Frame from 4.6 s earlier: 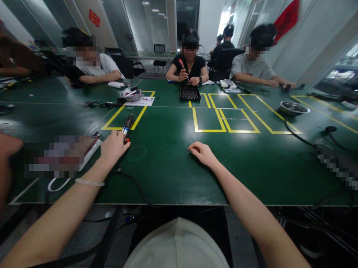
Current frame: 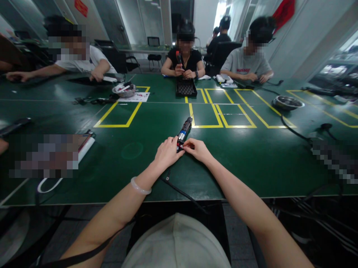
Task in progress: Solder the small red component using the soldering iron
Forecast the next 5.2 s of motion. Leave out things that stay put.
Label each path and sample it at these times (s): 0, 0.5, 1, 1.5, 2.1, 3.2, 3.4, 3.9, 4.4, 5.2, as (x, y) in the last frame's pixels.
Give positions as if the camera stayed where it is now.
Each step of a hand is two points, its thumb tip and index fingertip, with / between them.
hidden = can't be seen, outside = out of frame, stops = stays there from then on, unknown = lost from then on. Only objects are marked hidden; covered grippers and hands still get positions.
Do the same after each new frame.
black corded soldering tool with blue label: (183, 133) (183, 132) (181, 132) (171, 134) (121, 126) stops
small red component: (182, 147) (181, 146) (177, 146) (165, 150) (120, 139) (181, 143) (180, 141) (184, 145) stops
left hand: (184, 150)/(179, 140) (184, 147)/(176, 143) (180, 147)/(172, 141) (167, 152)/(159, 142) (124, 140)/(111, 136) (183, 139)/(182, 139) (183, 144)/(182, 143) (186, 150)/(186, 145) (184, 147)/(185, 144) (183, 145)/(185, 144)
right hand: (183, 148)/(184, 147) (186, 147)/(183, 145) (187, 146)/(184, 144) (187, 146)/(184, 145) (187, 147)/(184, 146) (188, 141)/(185, 145) (186, 142)/(186, 144) (184, 148)/(185, 145) (185, 148)/(186, 144) (187, 146)/(187, 144)

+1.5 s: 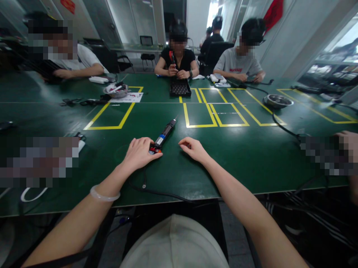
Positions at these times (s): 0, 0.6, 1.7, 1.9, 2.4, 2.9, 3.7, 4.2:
black corded soldering tool with blue label: (164, 135) (112, 128) stops
small red component: (159, 151) (112, 141) (175, 143) (174, 141) (178, 146) stops
left hand: (161, 153)/(153, 144) (116, 143)/(102, 139) (177, 139)/(176, 140) (177, 144)/(176, 143) (180, 150)/(180, 145) (178, 147)/(179, 144) (177, 146)/(179, 144) (135, 136)/(128, 129)

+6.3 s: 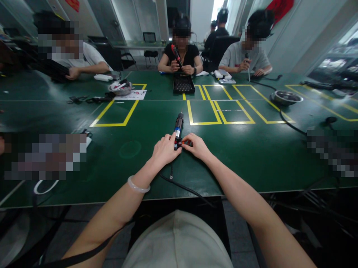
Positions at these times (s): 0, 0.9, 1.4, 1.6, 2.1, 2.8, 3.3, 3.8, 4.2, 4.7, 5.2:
black corded soldering tool with blue label: (178, 130) (177, 129) (178, 129) (174, 129) (140, 128) (109, 127) (109, 127) (107, 129) stops
small red component: (181, 144) (181, 144) (176, 143) (170, 143) (138, 141) (110, 138) (110, 138) (105, 137) (102, 135) (174, 139) (180, 143)
left hand: (181, 148)/(177, 134) (183, 145)/(176, 133) (178, 145)/(175, 132) (171, 145)/(168, 131) (139, 141)/(134, 130) (113, 140)/(103, 137) (115, 141)/(105, 138) (111, 138)/(102, 138) (106, 136)/(102, 135) (175, 141)/(176, 136) (181, 144)/(184, 137)

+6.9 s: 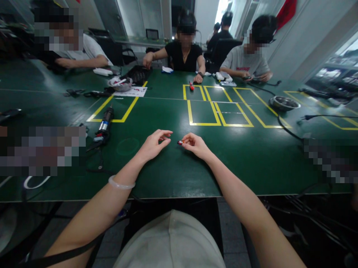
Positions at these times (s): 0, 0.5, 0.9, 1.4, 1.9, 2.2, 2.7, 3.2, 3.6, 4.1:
black corded soldering tool with blue label: (105, 125) (104, 125) (106, 124) (156, 125) (185, 129) stops
left hand: (170, 140)/(172, 133) (112, 139)/(97, 136) (115, 137)/(101, 136) (159, 141)/(150, 134) (180, 146)/(177, 135) (180, 146)/(178, 135) (182, 145)/(177, 136) (182, 143)/(175, 136) (181, 142)/(174, 136) (182, 142)/(176, 133)

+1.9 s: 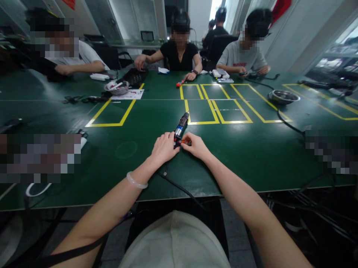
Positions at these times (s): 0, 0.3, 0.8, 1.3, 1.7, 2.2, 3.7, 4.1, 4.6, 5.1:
black corded soldering tool with blue label: (181, 130) (180, 129) (180, 129) (179, 129) (178, 128) (179, 128) (113, 129) (106, 129) (105, 128) (103, 132)
small red component: (181, 143) (180, 143) (180, 143) (179, 142) (179, 141) (179, 141) (113, 143) (107, 144) (105, 140) (163, 141)
left hand: (178, 147)/(175, 136) (178, 147)/(175, 136) (180, 146)/(175, 136) (180, 143)/(173, 136) (179, 143)/(172, 137) (179, 143)/(174, 133) (116, 144)/(104, 136) (108, 144)/(100, 138) (110, 141)/(103, 142) (162, 138)/(165, 136)

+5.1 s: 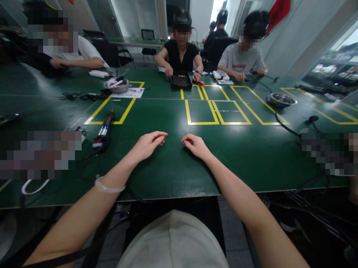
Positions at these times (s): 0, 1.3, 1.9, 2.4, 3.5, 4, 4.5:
small red component: (164, 140) (179, 141) stops
left hand: (163, 138)/(166, 135) (179, 145)/(179, 142) stops

